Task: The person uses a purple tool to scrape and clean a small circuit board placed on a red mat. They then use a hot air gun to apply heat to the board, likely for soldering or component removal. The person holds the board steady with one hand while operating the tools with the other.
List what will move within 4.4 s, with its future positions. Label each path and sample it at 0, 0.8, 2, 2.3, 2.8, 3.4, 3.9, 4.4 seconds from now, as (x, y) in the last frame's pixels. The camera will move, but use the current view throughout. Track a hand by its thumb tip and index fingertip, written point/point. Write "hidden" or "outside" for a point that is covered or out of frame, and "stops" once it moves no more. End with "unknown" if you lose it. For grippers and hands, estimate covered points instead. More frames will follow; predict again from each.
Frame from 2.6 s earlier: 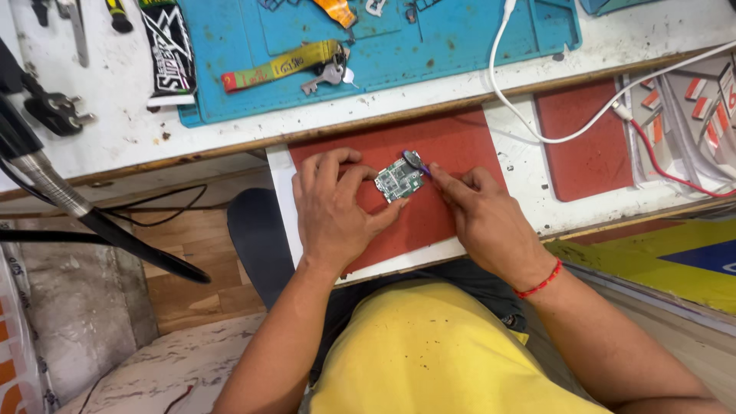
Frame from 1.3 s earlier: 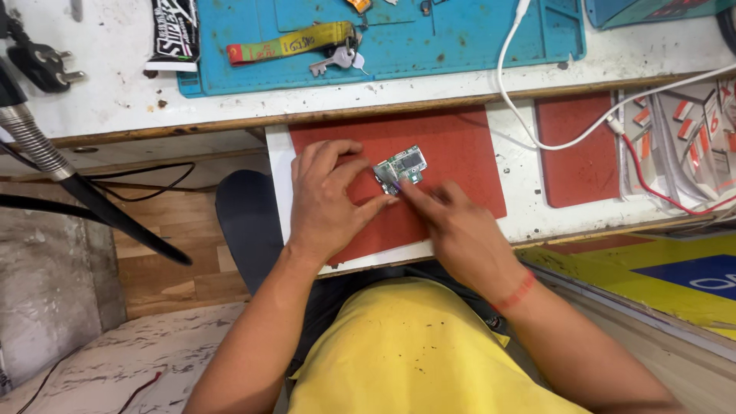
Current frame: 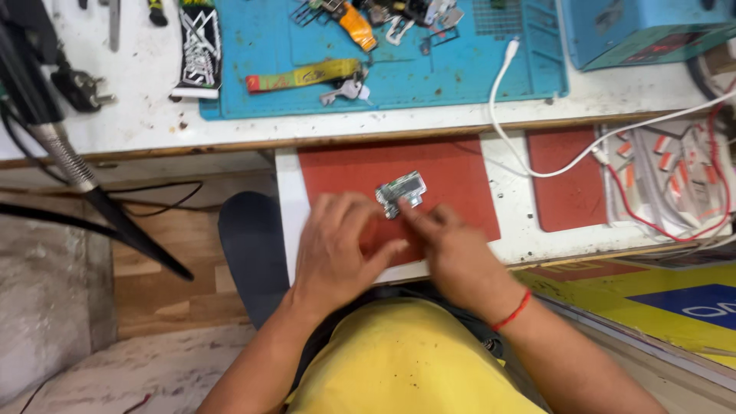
purple-handled toothbrush: (403, 207) (406, 215) (407, 210) (413, 206) (418, 202) (411, 187) (426, 188) (416, 185)
left hand: (398, 248)/(378, 219) (396, 228)/(375, 192) (392, 226)/(372, 193) (394, 224)/(371, 194) (393, 224)/(373, 186) (390, 227)/(372, 196) stops
right hand: (435, 243)/(402, 201) (434, 247)/(406, 208) (436, 247)/(408, 208) (439, 236)/(412, 200) (449, 230)/(421, 193) (437, 222)/(419, 179) (457, 216)/(434, 181) (449, 212)/(421, 175)

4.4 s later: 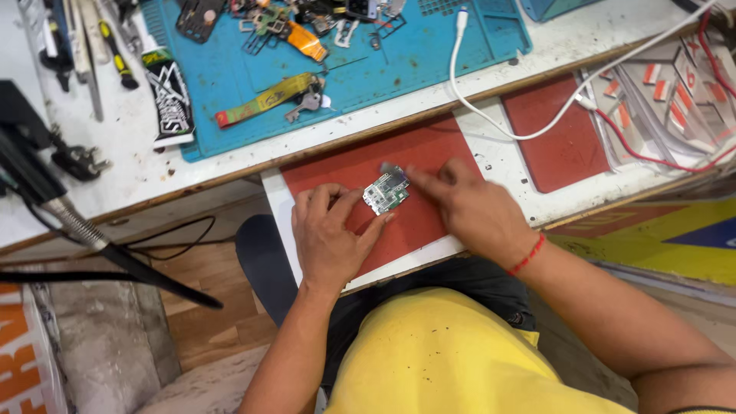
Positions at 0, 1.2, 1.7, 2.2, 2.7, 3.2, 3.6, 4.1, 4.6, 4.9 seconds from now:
purple-handled toothbrush: (409, 179) (414, 171) (407, 177) (407, 211) (402, 213) (394, 213) (411, 187) (418, 181) (413, 189) (408, 209)
right hand: (447, 200)/(413, 169) (442, 186)/(419, 165) (438, 194)/(411, 170) (450, 231)/(403, 205) (444, 237)/(401, 209) (442, 238)/(395, 209) (442, 212)/(412, 181) (440, 204)/(418, 176) (451, 224)/(413, 187) (440, 236)/(410, 207)

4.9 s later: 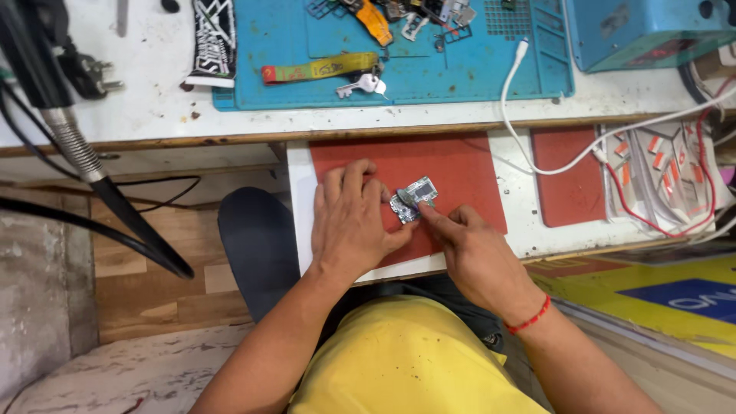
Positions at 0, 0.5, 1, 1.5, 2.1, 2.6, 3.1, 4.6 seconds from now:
purple-handled toothbrush: (420, 209) (416, 216) (423, 221) (410, 211) (427, 189) (415, 196) (425, 208) (415, 205)
left hand: (405, 227)/(382, 200) (407, 224)/(383, 185) (406, 228)/(382, 184) (404, 226)/(386, 191) (403, 224)/(386, 184) (400, 225)/(384, 192) (398, 227)/(373, 197) (401, 215)/(377, 194)
right hand: (446, 240)/(423, 207) (447, 241)/(421, 209) (456, 246)/(424, 212) (449, 238)/(414, 205) (460, 206)/(431, 182) (448, 227)/(422, 192) (450, 239)/(428, 204) (448, 232)/(422, 200)

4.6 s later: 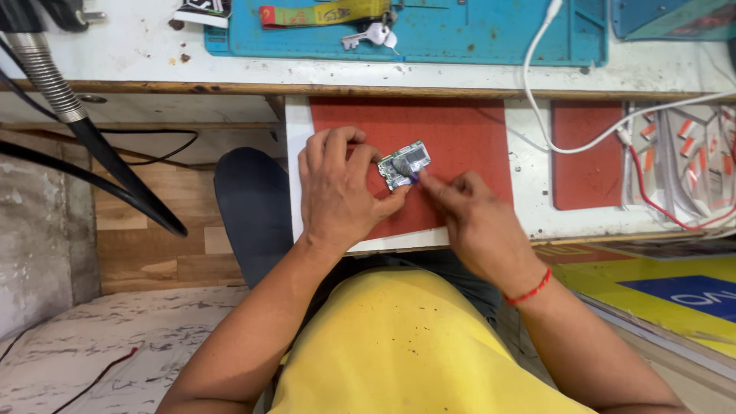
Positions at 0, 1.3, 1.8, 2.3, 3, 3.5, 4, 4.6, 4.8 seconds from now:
purple-handled toothbrush: (415, 181) (440, 158) (399, 182) (404, 224) (371, 171) (354, 162) (364, 162) (367, 163) (377, 175)
small green circuit board: (404, 164) (405, 168) (407, 156) (407, 156) (401, 157) (402, 158) (398, 155) stops
left hand: (399, 190)/(376, 164) (395, 199)/(381, 165) (409, 199)/(403, 179) (395, 232)/(406, 229) (349, 191)/(367, 168) (340, 191)/(357, 172) (342, 194)/(363, 172) (352, 193)/(371, 172) (350, 194)/(372, 172)
right hand: (447, 212)/(424, 176) (474, 191)/(448, 154) (422, 221)/(414, 179) (429, 226)/(422, 199) (418, 178)/(417, 140) (423, 169)/(419, 139) (422, 165)/(415, 139) stops

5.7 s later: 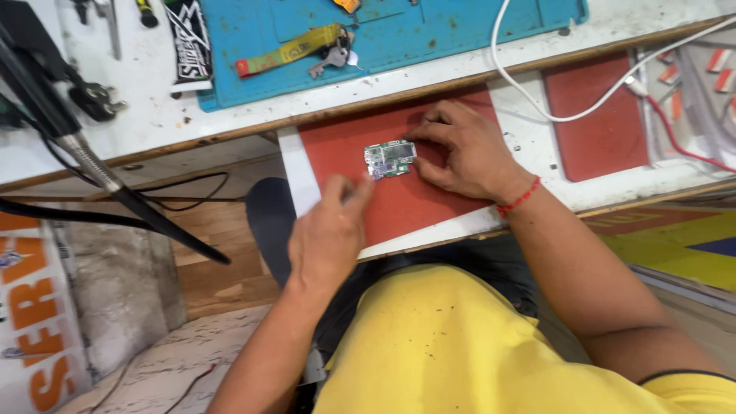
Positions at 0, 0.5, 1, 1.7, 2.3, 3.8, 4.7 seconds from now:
left hand: (356, 203)/(373, 177) (347, 211)/(365, 183) (341, 209)/(359, 181) (341, 207)/(354, 179) (347, 210)/(363, 182) (354, 200)/(369, 172) (339, 205)/(351, 179)

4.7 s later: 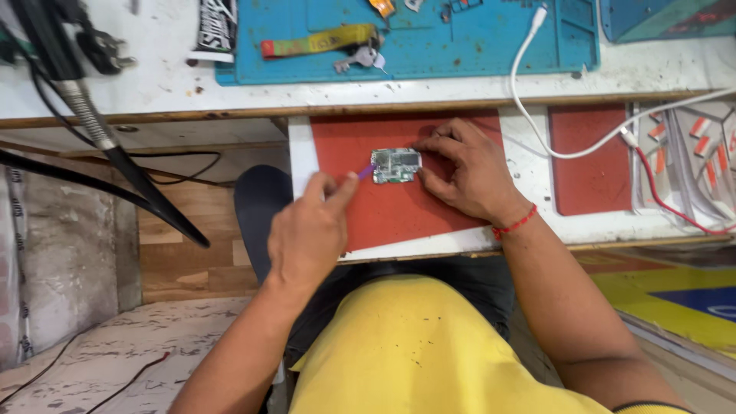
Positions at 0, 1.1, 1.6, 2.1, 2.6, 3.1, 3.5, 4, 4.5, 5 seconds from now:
purple-handled toothbrush: (359, 176) (374, 194) (373, 184) (377, 191) (370, 192) (362, 181) (376, 190) (372, 191) (360, 186) (375, 190)
left hand: (339, 201)/(354, 177) (342, 208)/(365, 185) (344, 206)/(365, 180) (351, 217)/(370, 190) (343, 214)/(362, 187) (341, 202)/(358, 179) (345, 210)/(367, 184) (337, 213)/(363, 184) (336, 208)/(354, 181) (358, 217)/(365, 186)

